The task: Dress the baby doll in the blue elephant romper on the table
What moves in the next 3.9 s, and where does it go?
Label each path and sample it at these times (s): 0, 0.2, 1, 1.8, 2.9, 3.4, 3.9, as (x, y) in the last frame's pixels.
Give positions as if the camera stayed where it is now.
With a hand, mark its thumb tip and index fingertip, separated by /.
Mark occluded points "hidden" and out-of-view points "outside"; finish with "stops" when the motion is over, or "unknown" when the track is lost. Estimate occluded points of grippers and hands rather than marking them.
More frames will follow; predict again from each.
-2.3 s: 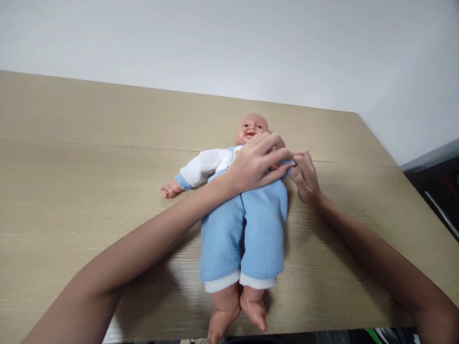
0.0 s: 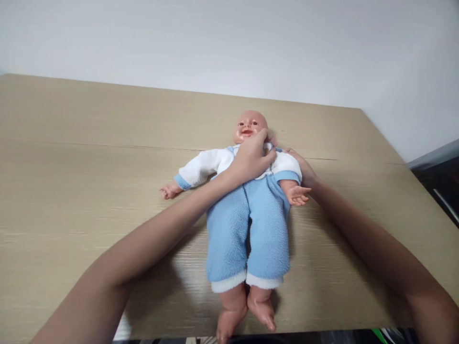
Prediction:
left hand: (271, 150)/(274, 147) (269, 150)/(274, 145) (275, 155)/(275, 154) (278, 154)/(276, 152) (220, 169)/(218, 175) (286, 169)/(286, 159) (294, 176)/(300, 163)

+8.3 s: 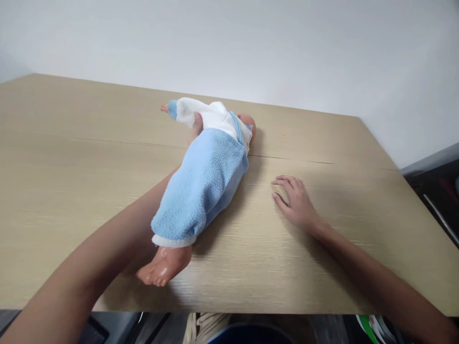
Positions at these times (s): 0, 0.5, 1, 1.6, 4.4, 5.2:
baby doll in white outfit: hidden hidden (240, 157) (255, 179) outside outside
blue elephant romper: hidden hidden (233, 191) (250, 204) outside outside
right hand: (276, 193)/(272, 186) (275, 192)/(271, 181) (274, 193)/(271, 181) (293, 172)/(285, 171) outside outside

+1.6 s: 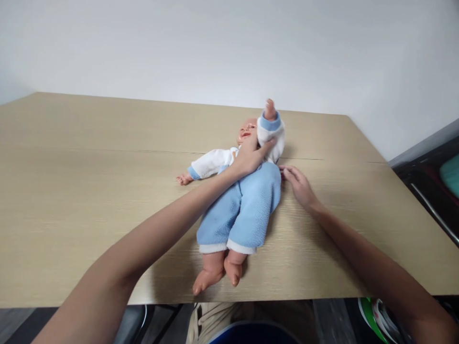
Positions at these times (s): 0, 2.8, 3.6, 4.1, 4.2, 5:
baby doll in white outfit: (247, 177) outside outside outside outside outside
blue elephant romper: (244, 201) outside outside outside outside outside
left hand: (275, 139)/(272, 134) outside/(226, 341) outside outside outside outside
right hand: (283, 169)/(276, 168) outside outside outside outside (227, 314)/(229, 312)

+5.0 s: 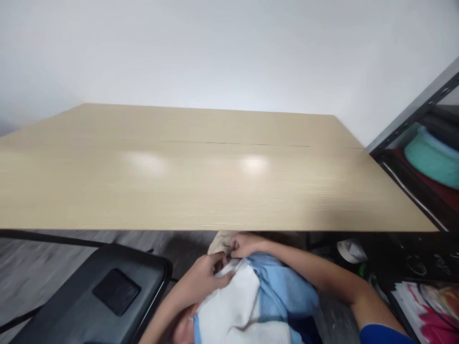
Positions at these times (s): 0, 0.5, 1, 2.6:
blue elephant romper: (283, 290) (285, 288) (284, 288) (424, 273)
left hand: (234, 272)/(226, 274) (221, 284)/(214, 286) (224, 278)/(216, 282) (232, 263)/(222, 272)
right hand: (233, 260)/(235, 257) (268, 239)/(274, 246) (293, 267)/(292, 265) (398, 265)/(408, 272)

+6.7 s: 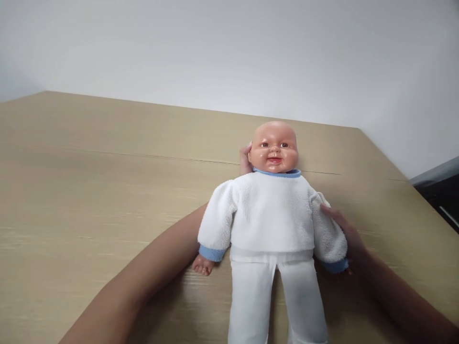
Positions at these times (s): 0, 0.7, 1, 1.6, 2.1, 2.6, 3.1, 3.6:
baby doll in white outfit: (273, 239) (263, 202) (261, 198) (260, 194) stops
right hand: (316, 204)/(302, 213) (312, 211)/(307, 197) (304, 216)/(308, 199) (299, 224)/(303, 204) (297, 220)/(304, 202) stops

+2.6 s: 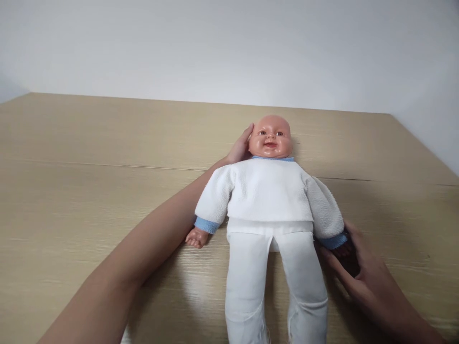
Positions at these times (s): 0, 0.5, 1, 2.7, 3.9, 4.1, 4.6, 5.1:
left hand: (254, 121)/(279, 132) (255, 121)/(278, 129) (254, 117)/(277, 130) (229, 141)/(242, 142) outside/(307, 328) outside unknown
right hand: (322, 249)/(325, 220) (322, 250)/(324, 221) (321, 247)/(323, 223) (326, 240)/(337, 202) outside/(340, 343) outside unknown

